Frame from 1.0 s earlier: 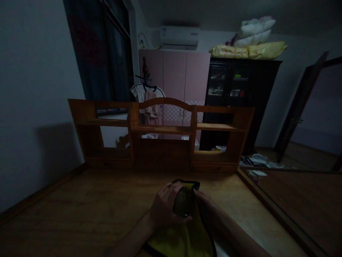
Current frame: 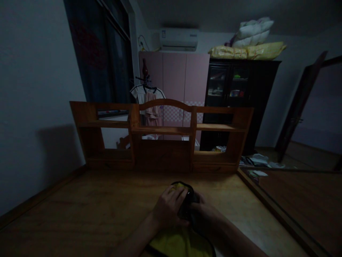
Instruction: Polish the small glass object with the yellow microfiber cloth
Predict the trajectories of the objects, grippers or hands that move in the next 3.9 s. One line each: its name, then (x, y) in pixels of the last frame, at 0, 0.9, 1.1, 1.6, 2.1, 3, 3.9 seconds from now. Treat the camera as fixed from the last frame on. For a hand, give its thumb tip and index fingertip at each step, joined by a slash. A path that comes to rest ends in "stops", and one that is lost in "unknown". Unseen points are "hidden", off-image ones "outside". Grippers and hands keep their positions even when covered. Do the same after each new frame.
small round glass object: (185, 206) (187, 207) (187, 208) (183, 202) (187, 202) (179, 191) (183, 198)
left hand: (192, 227)/(188, 191) (193, 223)/(190, 191) (194, 225)/(190, 191) (191, 216)/(184, 186) (190, 217)/(191, 188) (181, 198)/(177, 177) (188, 207)/(186, 184)
right hand: (188, 207)/(185, 190) (188, 199)/(185, 194) (189, 197)/(188, 198) (187, 196)/(184, 191) (190, 199)/(188, 187) (191, 194)/(187, 185) (190, 193)/(185, 189)

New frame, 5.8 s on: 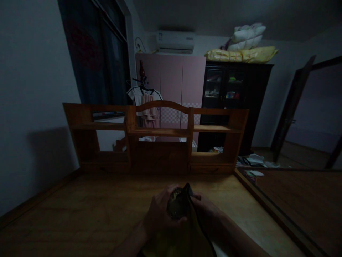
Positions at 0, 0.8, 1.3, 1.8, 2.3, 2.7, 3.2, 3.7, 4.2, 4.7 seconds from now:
small round glass object: (177, 204) (176, 199) (179, 200) (182, 208) (178, 203) (179, 204) (180, 207) (178, 204) (181, 211) (184, 207)
yellow microfiber cloth: (183, 236) (182, 235) (183, 234) (181, 240) (183, 237) (183, 236) (183, 239) (181, 238) (176, 242) (181, 237)
left hand: (185, 220)/(179, 188) (185, 212)/(177, 184) (186, 213)/(179, 184) (187, 220)/(188, 193) (186, 216)/(178, 186) (185, 220)/(179, 188) (187, 222)/(183, 189) (185, 219)/(180, 187) (188, 227)/(186, 193) (187, 222)/(188, 193)
right hand: (190, 199)/(182, 197) (190, 203)/(182, 196) (192, 200)/(187, 194) (189, 207)/(186, 195) (189, 199)/(187, 198) (189, 201)/(183, 194) (190, 202)/(184, 198) (189, 200)/(183, 194) (186, 203)/(182, 196) (188, 200)/(183, 184)

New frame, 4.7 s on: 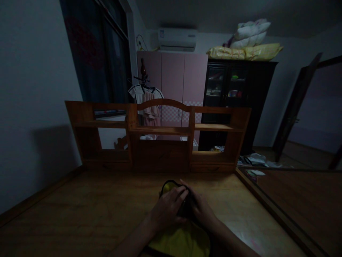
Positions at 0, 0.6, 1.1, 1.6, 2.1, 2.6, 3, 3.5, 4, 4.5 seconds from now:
right hand: (188, 198)/(183, 182) (189, 198)/(185, 186) (190, 198)/(187, 197) (189, 205)/(183, 186) (190, 197)/(184, 185) (187, 199)/(185, 190) (188, 198)/(184, 192) (189, 195)/(183, 190) (189, 195)/(184, 190) (188, 201)/(183, 186)

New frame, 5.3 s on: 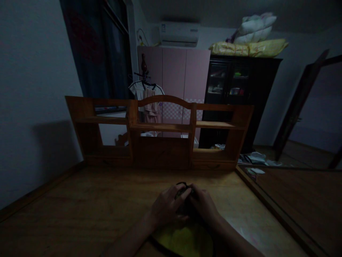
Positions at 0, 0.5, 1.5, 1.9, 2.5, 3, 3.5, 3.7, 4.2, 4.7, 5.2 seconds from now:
small round glass object: (185, 203) (183, 203) (183, 199) (183, 198) (184, 206) (183, 202) (181, 193) (183, 192) (190, 192) (188, 197) (189, 195)
yellow microfiber cloth: (184, 235) (184, 235) (178, 233) (178, 233) (178, 238) (176, 238) (182, 233) (182, 233) (188, 227) (197, 224) (196, 227)
left hand: (189, 218)/(190, 190) (189, 219)/(190, 193) (186, 213)/(189, 187) (183, 211)/(188, 185) (192, 222)/(192, 190) (190, 217)/(189, 188) (186, 201)/(182, 179) (180, 197)/(186, 181) (185, 199)/(197, 191) (183, 200)/(188, 184) (177, 200)/(191, 186)
right hand: (189, 194)/(186, 190) (185, 199)/(181, 187) (187, 197)/(183, 194) (187, 195)/(184, 190) (187, 198)/(182, 191) (188, 195)/(184, 191) (186, 194)/(183, 187) (187, 195)/(182, 185) (194, 189)/(191, 180) (193, 191)/(190, 185) (191, 192)/(187, 186)

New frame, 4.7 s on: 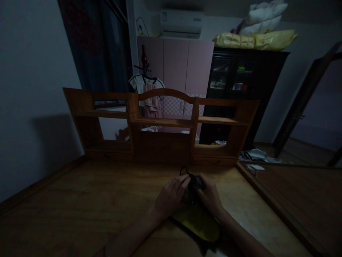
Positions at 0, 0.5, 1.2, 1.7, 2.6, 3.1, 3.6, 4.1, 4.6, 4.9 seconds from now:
yellow microfiber cloth: (198, 218) (197, 220) (200, 218) (197, 220) (194, 221) stops
left hand: (185, 194)/(190, 179) (179, 194)/(193, 180) (183, 201)/(191, 178) (181, 196)/(192, 181) (180, 198)/(192, 182) (186, 201)/(191, 180) (183, 195)/(190, 180) (185, 196)/(192, 181) (189, 197)/(187, 175) (187, 200)/(189, 180)

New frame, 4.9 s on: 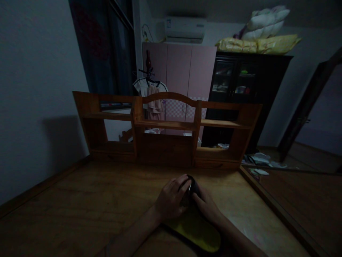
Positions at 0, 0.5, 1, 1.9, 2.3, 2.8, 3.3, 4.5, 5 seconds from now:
small round glass object: (188, 191) (190, 195) (190, 191) (186, 186) (183, 187) (184, 186) (183, 185) (186, 193) (186, 195)
left hand: (189, 203)/(192, 182) (191, 207)/(194, 185) (189, 202)/(193, 183) (188, 196)/(186, 175) (188, 196)/(181, 174) (192, 199)/(182, 174) (190, 196)/(179, 172) (192, 209)/(187, 179) (193, 212)/(188, 183)
right hand: (193, 193)/(190, 179) (194, 193)/(191, 191) (195, 192)/(191, 188) (196, 190)/(193, 179) (193, 186)/(190, 181) (196, 179)/(185, 182) (193, 183)/(185, 185) (194, 182)/(186, 185) (193, 183)/(190, 191)

